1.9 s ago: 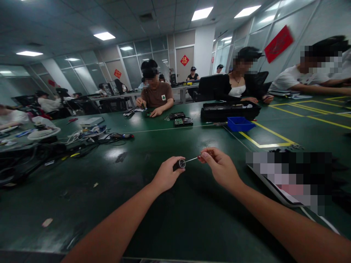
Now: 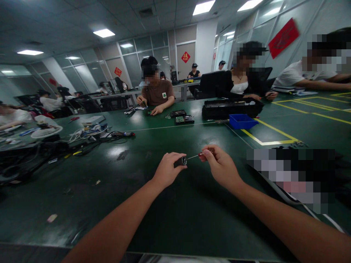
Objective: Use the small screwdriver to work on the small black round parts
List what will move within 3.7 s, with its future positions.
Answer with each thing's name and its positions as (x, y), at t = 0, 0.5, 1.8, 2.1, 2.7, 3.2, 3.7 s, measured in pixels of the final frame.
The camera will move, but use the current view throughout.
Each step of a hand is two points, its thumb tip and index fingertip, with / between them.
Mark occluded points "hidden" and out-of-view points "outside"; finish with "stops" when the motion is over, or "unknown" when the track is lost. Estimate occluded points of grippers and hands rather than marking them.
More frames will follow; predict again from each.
black cylindrical part with silver rim: (182, 161) (182, 161) (182, 163) (180, 160) (174, 163) (173, 162) (142, 148)
left hand: (185, 167)/(187, 156) (185, 166)/(187, 155) (186, 168)/(187, 157) (184, 164)/(184, 152) (179, 164)/(180, 161) (180, 163)/(178, 162) (142, 141)/(144, 141)

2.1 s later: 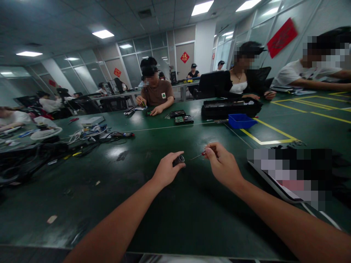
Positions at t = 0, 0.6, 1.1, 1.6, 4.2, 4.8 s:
black cylindrical part with silver rim: (179, 160) (174, 163) (172, 162) (142, 148) hidden hidden
left hand: (184, 164)/(184, 152) (179, 164)/(179, 161) (180, 163)/(177, 162) (142, 141)/(144, 141) unknown

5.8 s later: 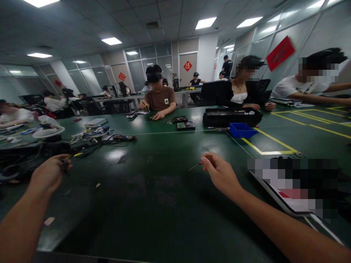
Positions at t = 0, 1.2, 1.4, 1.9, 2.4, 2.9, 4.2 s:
right hand: (201, 157)/(199, 160) (205, 157)/(203, 157) (204, 158)/(202, 158) (205, 159)/(200, 163) (208, 153)/(206, 158) (206, 156)/(203, 158) (202, 160)/(200, 161)

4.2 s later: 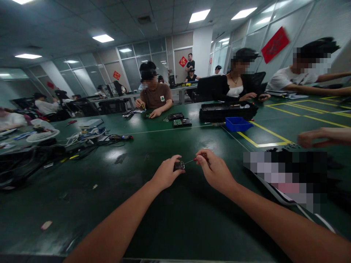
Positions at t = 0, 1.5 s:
left hand: (184, 171)/(183, 158) (184, 167)/(183, 165)

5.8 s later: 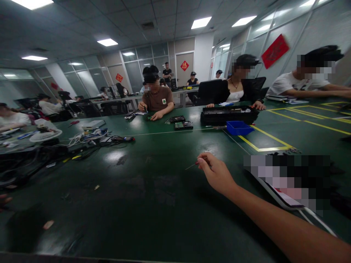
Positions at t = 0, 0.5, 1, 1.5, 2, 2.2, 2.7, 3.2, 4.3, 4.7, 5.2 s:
black cylindrical part with silver rim: hidden hidden (170, 159) (178, 165) (178, 165) (178, 165) (179, 168) (179, 166) stops
right hand: (199, 159)/(197, 161) (200, 158)/(196, 160) (198, 160)/(196, 162) (201, 157)/(198, 157) (202, 156)/(199, 156) (201, 156)/(200, 160) (200, 160)/(198, 161) (201, 159)/(196, 161) (201, 155)/(200, 161) (201, 156)/(198, 161) (205, 151)/(202, 158)

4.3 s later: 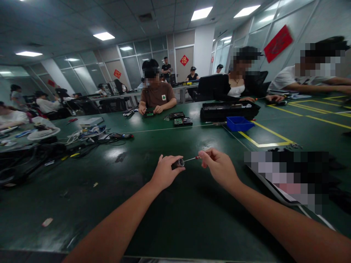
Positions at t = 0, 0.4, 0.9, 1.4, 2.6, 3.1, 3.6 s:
small red-handled screwdriver: (198, 157) (197, 159) (200, 157) (199, 157) (202, 153) (207, 146) (206, 147)
black cylindrical part with silver rim: (179, 163) (179, 163) (179, 162) (180, 163) (176, 161) (191, 169) (200, 169)
left hand: (184, 168)/(184, 158) (182, 168)/(183, 158) (182, 166)/(183, 156) (184, 168)/(184, 158) (181, 166)/(181, 160) (196, 175)/(195, 167) (207, 175)/(204, 170)
right hand: (200, 152)/(199, 157) (200, 153)/(197, 158) (204, 147)/(201, 154) (202, 150)/(199, 155) (206, 146)/(204, 150) (210, 143)/(208, 143) (208, 144)/(207, 144)

